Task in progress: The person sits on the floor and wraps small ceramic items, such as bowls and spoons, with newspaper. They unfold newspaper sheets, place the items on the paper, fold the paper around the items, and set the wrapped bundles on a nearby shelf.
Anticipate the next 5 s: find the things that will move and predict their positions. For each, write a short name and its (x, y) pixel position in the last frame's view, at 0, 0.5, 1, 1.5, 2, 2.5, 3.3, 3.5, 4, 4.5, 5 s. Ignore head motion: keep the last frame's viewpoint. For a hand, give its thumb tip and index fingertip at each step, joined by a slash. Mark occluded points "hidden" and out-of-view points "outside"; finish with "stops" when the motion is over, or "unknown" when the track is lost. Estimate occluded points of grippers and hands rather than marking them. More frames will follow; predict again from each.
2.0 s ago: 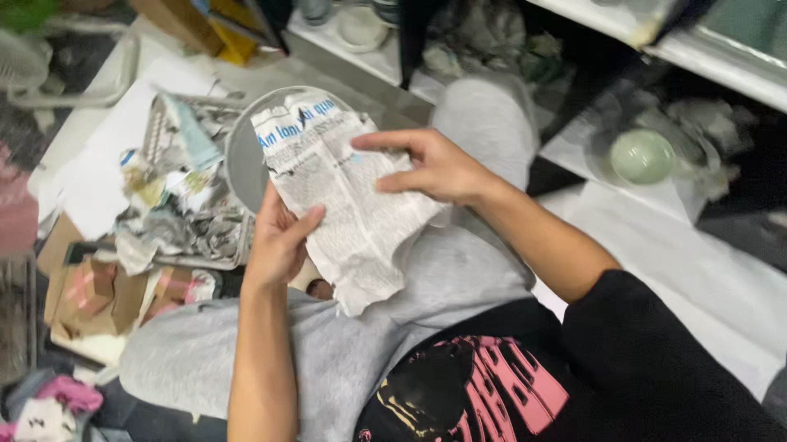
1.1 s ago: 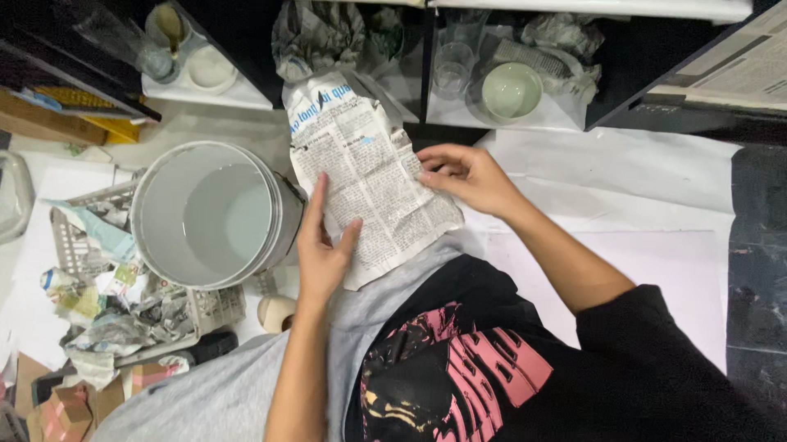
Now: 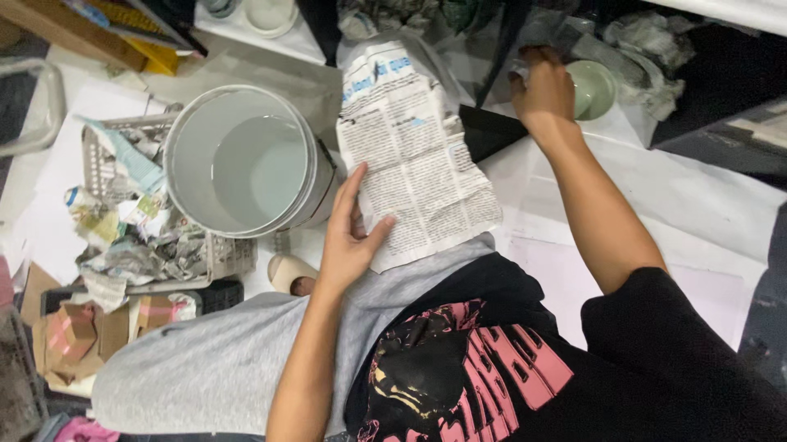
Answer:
newspaper sheet with blue headline: (412, 160) (412, 157) (411, 153) (407, 155) (162, 189) (121, 191) (100, 176) (130, 182) (375, 165) (384, 149) (387, 150)
yellow ceramic soup spoon: hidden hidden hidden hidden hidden hidden (198, 26) (196, 61) (431, 126) (411, 182) (383, 202)
clear plastic cup: (531, 61) (527, 62) (546, 54) (527, 73) hidden hidden hidden hidden (499, 76) stops
left hand: (393, 219)/(364, 162) (387, 230)/(385, 197) (382, 229)/(381, 190) (380, 227)/(366, 175) (190, 243)/(128, 196) (163, 229)/(112, 184) (184, 231)/(135, 183) (198, 228)/(157, 170) (353, 218)/(340, 172) (372, 218)/(343, 167) (359, 221)/(329, 184)
right hand: (515, 76)/(522, 50) (523, 68)/(515, 63) (540, 66)/(540, 61) (516, 80)/(518, 66) (220, 101)/(236, 90) (224, 4)/(226, 19) (226, 47)/(230, 67) (265, 85)/(271, 111) (483, 195)/(466, 203) (465, 228)/(456, 235) (439, 221)/(439, 233)

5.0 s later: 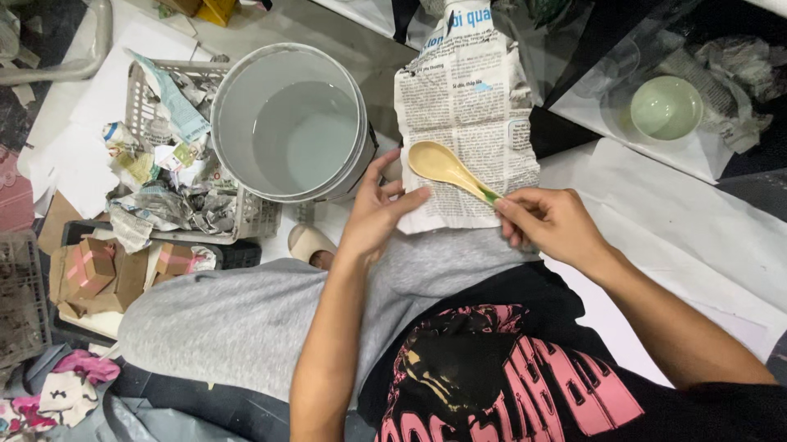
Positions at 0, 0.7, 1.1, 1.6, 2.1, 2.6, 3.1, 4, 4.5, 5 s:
newspaper sheet with blue headline: (465, 123) (464, 108) (471, 105) (466, 107) (458, 107) (463, 120) (412, 168) (341, 188) (347, 185) (355, 202)
yellow ceramic soup spoon: (455, 174) (488, 187) (505, 188) hidden hidden hidden hidden hidden hidden hidden
left hand: (422, 190)/(394, 148) (452, 202)/(472, 175) (467, 190)/(484, 173) (483, 173)/(486, 157) (469, 161)/(450, 142) (461, 153)/(439, 120) (406, 198)/(405, 174) (320, 209)/(327, 207) (351, 209)/(318, 192) (357, 216)/(362, 199)
right hand: (503, 205)/(498, 217) (510, 203)/(509, 216) (535, 187)/(535, 167) (517, 221)/(519, 182) (507, 194)/(512, 178) (514, 191)/(513, 177) (480, 170)/(472, 165) (353, 178)/(345, 168) (355, 182)/(351, 172) (358, 199)/(354, 187)

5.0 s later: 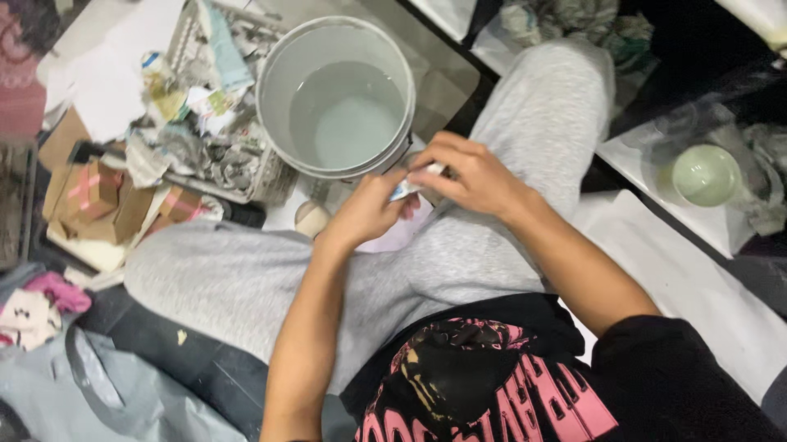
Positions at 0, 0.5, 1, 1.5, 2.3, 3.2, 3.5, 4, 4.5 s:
newspaper sheet with blue headline: (409, 184) (473, 200) (652, 203) (627, 207) (615, 224) (746, 131) hidden hidden hidden
left hand: (405, 199)/(412, 184) (468, 214)/(455, 198) (639, 198)/(678, 167) (628, 228)/(666, 212) (615, 250)/(636, 244) (604, 220)/(632, 214) (607, 204)/(636, 193) (344, 168)/(345, 147) (370, 217)/(364, 204)
right hand: (418, 182)/(416, 169) (490, 203)/(482, 192) (668, 206)/(657, 194) (652, 237)/(632, 223) (623, 224)/(597, 231) (721, 138)/(747, 117) (747, 150)/(767, 134) (390, 151)/(378, 123) (283, 146)/(267, 146)

